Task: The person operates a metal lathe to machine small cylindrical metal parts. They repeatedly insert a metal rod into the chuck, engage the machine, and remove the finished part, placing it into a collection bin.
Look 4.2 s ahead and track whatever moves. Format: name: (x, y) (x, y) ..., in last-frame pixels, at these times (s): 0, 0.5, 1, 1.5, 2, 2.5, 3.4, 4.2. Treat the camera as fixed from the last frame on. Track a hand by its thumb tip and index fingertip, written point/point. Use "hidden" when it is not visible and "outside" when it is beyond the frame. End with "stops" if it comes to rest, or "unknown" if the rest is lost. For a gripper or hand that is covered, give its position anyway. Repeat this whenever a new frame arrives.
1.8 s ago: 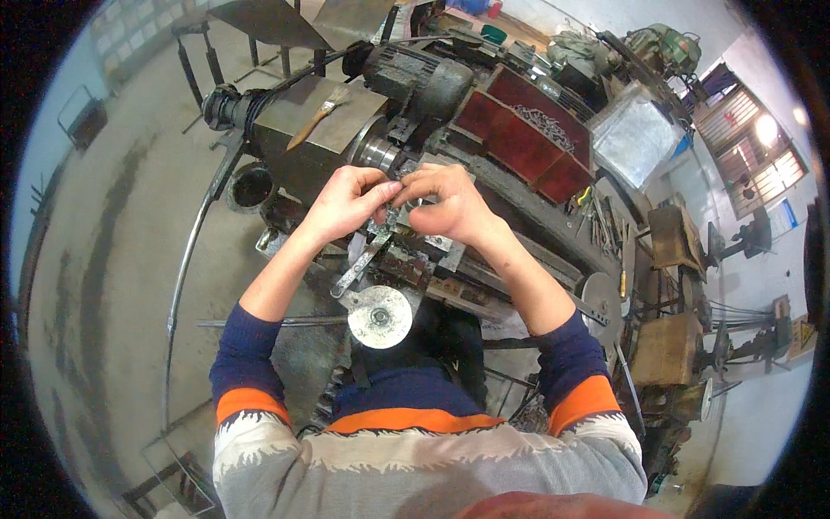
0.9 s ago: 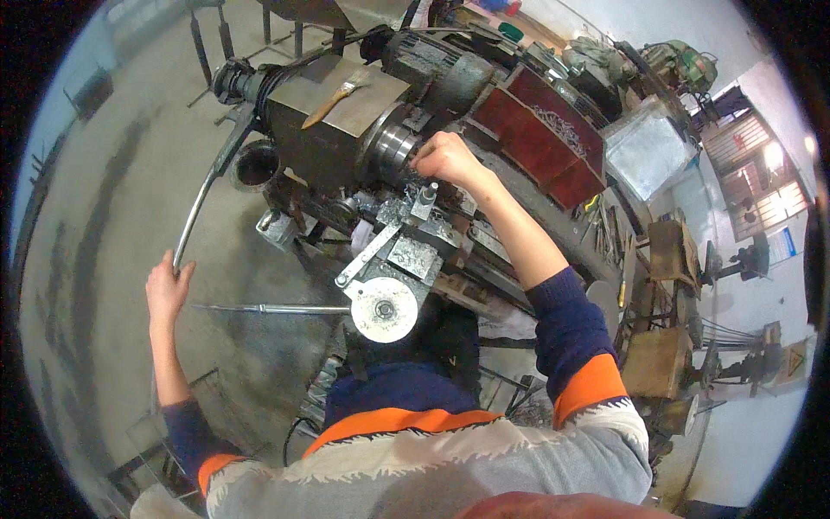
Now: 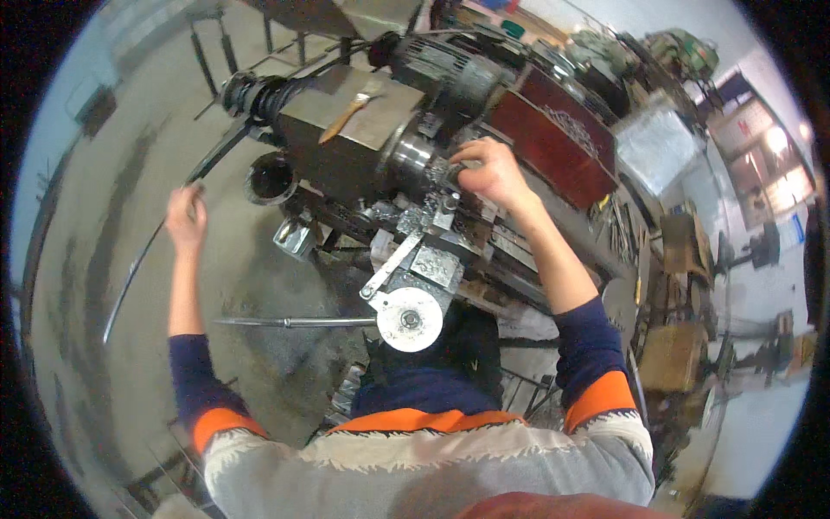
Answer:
chrome cross-slide lever with white disc: (296, 322) (296, 322) (301, 324) (308, 314) (312, 311) (329, 292) (386, 265) (372, 256)
steel carriage lever with grey disc: (650, 387) (650, 387) (637, 383) (612, 399) (612, 393) (631, 387) (632, 387) (648, 382)
lathe carriage with tool post: (454, 223) (454, 223) (464, 209) (468, 207) (471, 208) (470, 201) (476, 192) (478, 190)
left hand: (200, 204)/(196, 190) (271, 229)/(272, 226) (223, 290)/(222, 288) (215, 270)/(212, 268) (215, 264)/(214, 262) (239, 244)/(242, 244) (272, 197)/(269, 201) (287, 236)/(276, 230)
right hand: (471, 179)/(461, 164) (615, 318)/(617, 304) (627, 387)/(633, 384) (601, 410)/(606, 409) (600, 405)/(605, 408) (626, 390)/(630, 395) (622, 392)/(629, 395) (605, 379)/(616, 369)

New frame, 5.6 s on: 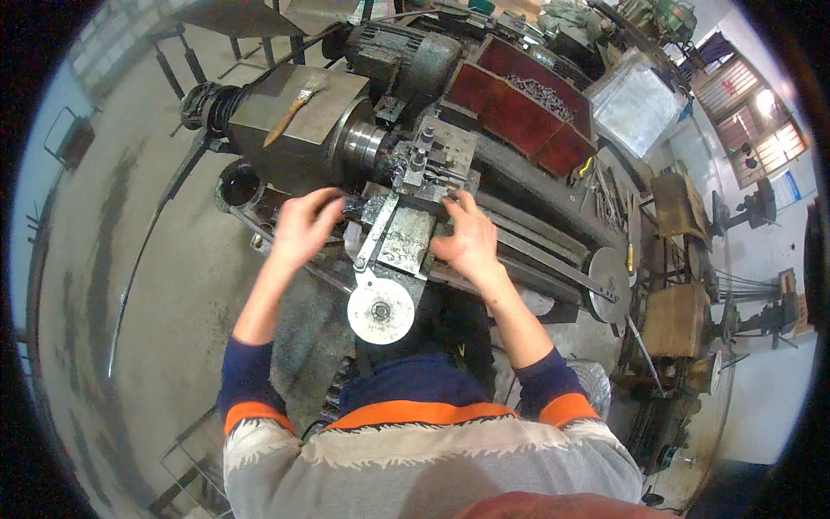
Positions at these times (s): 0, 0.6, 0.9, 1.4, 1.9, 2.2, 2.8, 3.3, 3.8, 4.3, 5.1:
long steel collet lever: (148, 234) (148, 234) (148, 234) (148, 234) (148, 234) (148, 234) (148, 234) (148, 234) (152, 272) (181, 269) (212, 237)
small cylindrical metal part: hidden hidden hidden hidden hidden hidden hidden hidden (382, 148) (390, 158) (479, 230)
left hand: (338, 202)/(336, 191) (395, 167)/(388, 175) (400, 168)/(392, 173) (372, 186)/(368, 176) (401, 168)/(396, 162) (397, 170)/(390, 162) (386, 181)/(383, 175) (174, 229)/(169, 205) (151, 297)/(145, 306) (195, 293)/(185, 287) (474, 238)/(481, 225)
right hand: (441, 238)/(445, 200) (481, 246)/(491, 216) (476, 267)/(474, 237) (484, 268)/(479, 241) (493, 282)/(490, 254) (495, 283)/(492, 255) (498, 281)/(496, 253) (418, 183)/(407, 163) (389, 160)/(392, 149) (398, 176)/(392, 158) (497, 282)/(476, 247)

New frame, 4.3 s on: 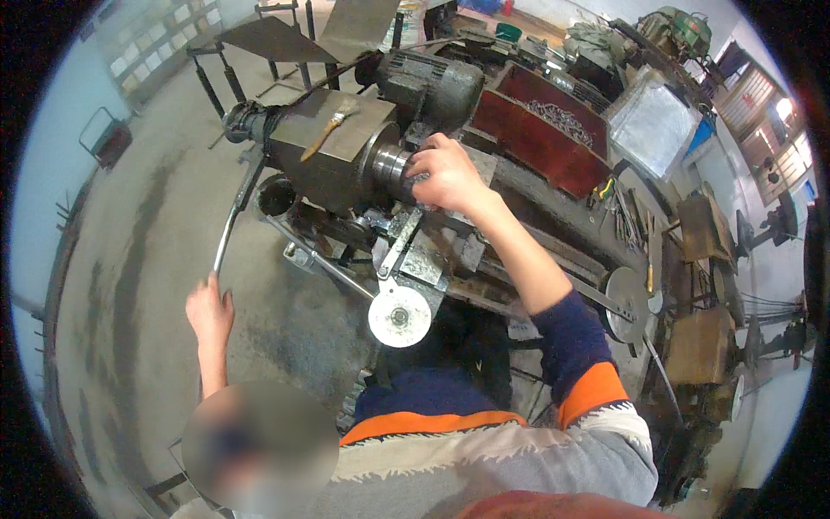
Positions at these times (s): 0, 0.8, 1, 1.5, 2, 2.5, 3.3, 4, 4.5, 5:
long steel collet lever: (218, 262) (254, 227) stops
small cylindrical metal part: (415, 176) (491, 242) (491, 244) (486, 243) (499, 233) (524, 156) hidden hidden hidden hidden
left hand: (228, 287)/(219, 281) (486, 249)/(493, 237) (486, 249)/(493, 239) (482, 248)/(489, 238) (442, 240)/(445, 231) (357, 226)/(356, 213) (357, 242)/(358, 231) (347, 244)/(357, 233) (348, 245)/(356, 232) (380, 236)/(386, 222)
right hand: (422, 193)/(417, 176) (507, 290)/(489, 258) (499, 291)/(489, 258) (496, 289)/(487, 258) (513, 273)/(503, 245) (505, 199)/(510, 167) (585, 422)/(590, 415) (579, 419)/(582, 421) (579, 417)/(585, 417) (590, 380)/(599, 363)

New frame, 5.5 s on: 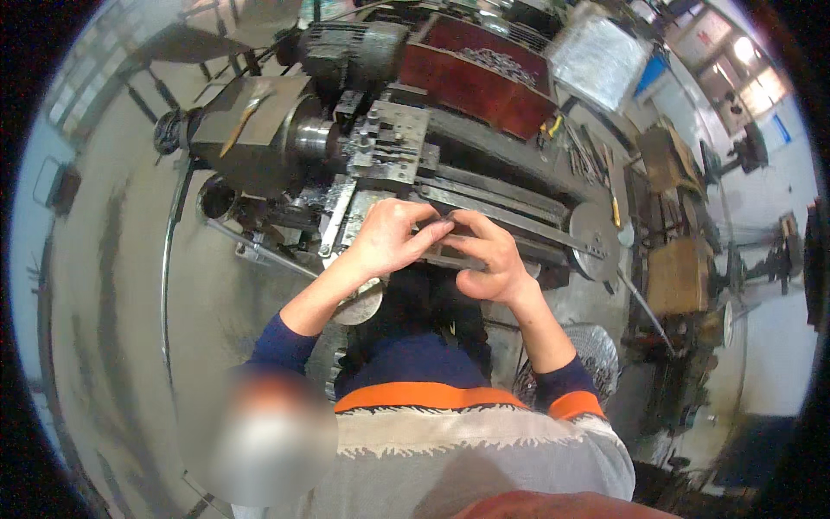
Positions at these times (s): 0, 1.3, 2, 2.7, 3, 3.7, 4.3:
long steel collet lever: (167, 259) (159, 302) (128, 255) (135, 251) stops
steel carriage lever with grey disc: (646, 311) (646, 311) (646, 311) (646, 311) (639, 304) (614, 328) (621, 325)
small cylindrical metal part: (444, 221) (360, 136) (372, 141) (348, 150) hidden hidden hidden
left hand: (448, 229)/(435, 222) (178, 319)/(164, 304) (138, 257)/(130, 245) (226, 256)/(218, 246) (212, 218)/(217, 225) (229, 211)/(227, 213) (215, 217)/(218, 223)
right hand: (461, 275)/(447, 239) (351, 153)/(345, 147) (357, 152)/(354, 142) (614, 261)/(618, 242) (632, 303)/(638, 300) (608, 333)/(615, 336) (614, 326)/(621, 326)

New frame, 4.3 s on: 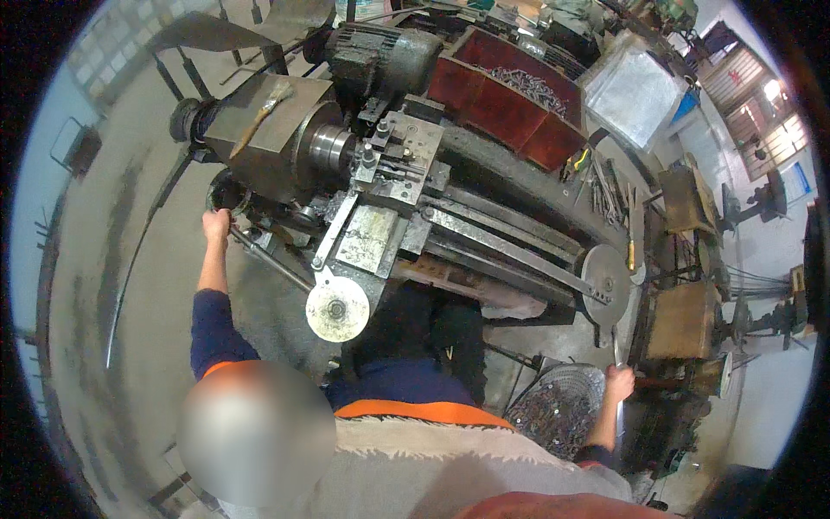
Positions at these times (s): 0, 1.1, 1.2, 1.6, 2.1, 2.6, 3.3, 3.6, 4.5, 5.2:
long steel collet lever: (140, 240) (140, 240) (140, 240) (140, 240) (140, 240) (140, 240) (171, 267) (157, 274) (157, 274) (142, 247)
chrome cross-slide lever with white disc: (268, 259) (256, 307) (255, 308) (250, 322) stops
steel carriage lever with grey disc: (619, 372) (607, 372) (613, 369) (639, 357) (635, 371) stops
lathe carriage with tool post: (399, 162) (388, 183) (389, 184) (390, 184) (388, 199) stops
small cylindrical metal part: hidden hidden hidden hidden hidden hidden (356, 150) (332, 154) (356, 146) (352, 151)
left hand: (225, 209)/(228, 216) (197, 295)/(191, 289) (197, 298)/(194, 293) (189, 321)/(190, 328) (253, 241)/(245, 237) (255, 246)/(247, 241) (187, 280)/(169, 283) (201, 220)/(206, 221) (205, 206)/(200, 197) (131, 275)/(130, 273)
right hand: (612, 371)/(620, 371) (605, 379)/(609, 385) (612, 373)/(618, 380) (633, 349)/(640, 353) (590, 370)/(603, 361) (605, 302)/(612, 286) (354, 158)/(359, 148) (349, 173)/(324, 156) (362, 159)/(365, 149) (359, 157)/(370, 151)

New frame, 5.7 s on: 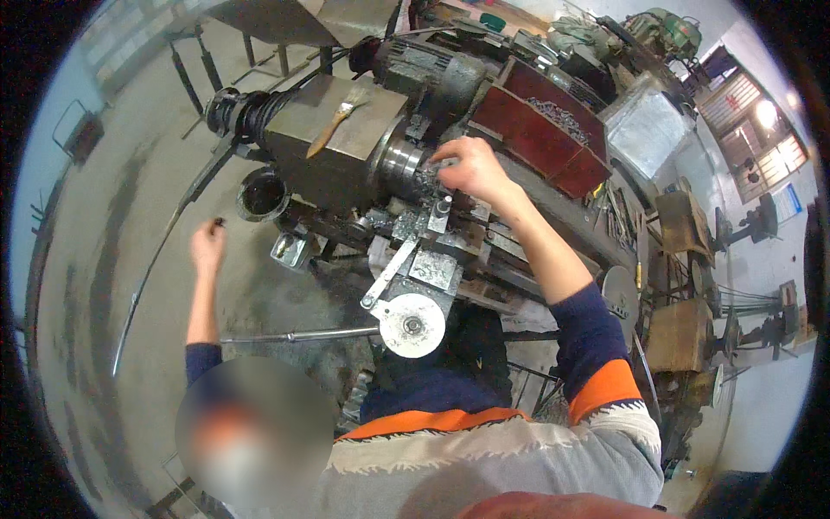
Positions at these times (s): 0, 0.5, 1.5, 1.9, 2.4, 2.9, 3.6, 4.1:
chrome cross-slide lever with white disc: (301, 335) (301, 335) (297, 329) (292, 327) (315, 280) (311, 277) stops
steel carriage lever with grey disc: (647, 374) (647, 374) (618, 379) (622, 375) (626, 380) (629, 375) (651, 362) (651, 362)
lathe carriage with tool post: (454, 223) (454, 223) (452, 206) (449, 204) (451, 187) (445, 188) (454, 191) (454, 191)
left hand: (222, 231)/(215, 222) (255, 252)/(252, 245) (210, 297)/(209, 293) (207, 305)/(203, 298) (263, 218)/(257, 215) (261, 219)/(253, 216) (254, 244)/(242, 241) (286, 258)/(277, 261)
right hand: (446, 174)/(438, 162) (612, 273)/(611, 260) (612, 384)/(615, 384) (618, 379)/(622, 381) (623, 374)/(625, 381) (625, 372)/(629, 378) (607, 378)/(624, 367) (614, 347)/(619, 338)

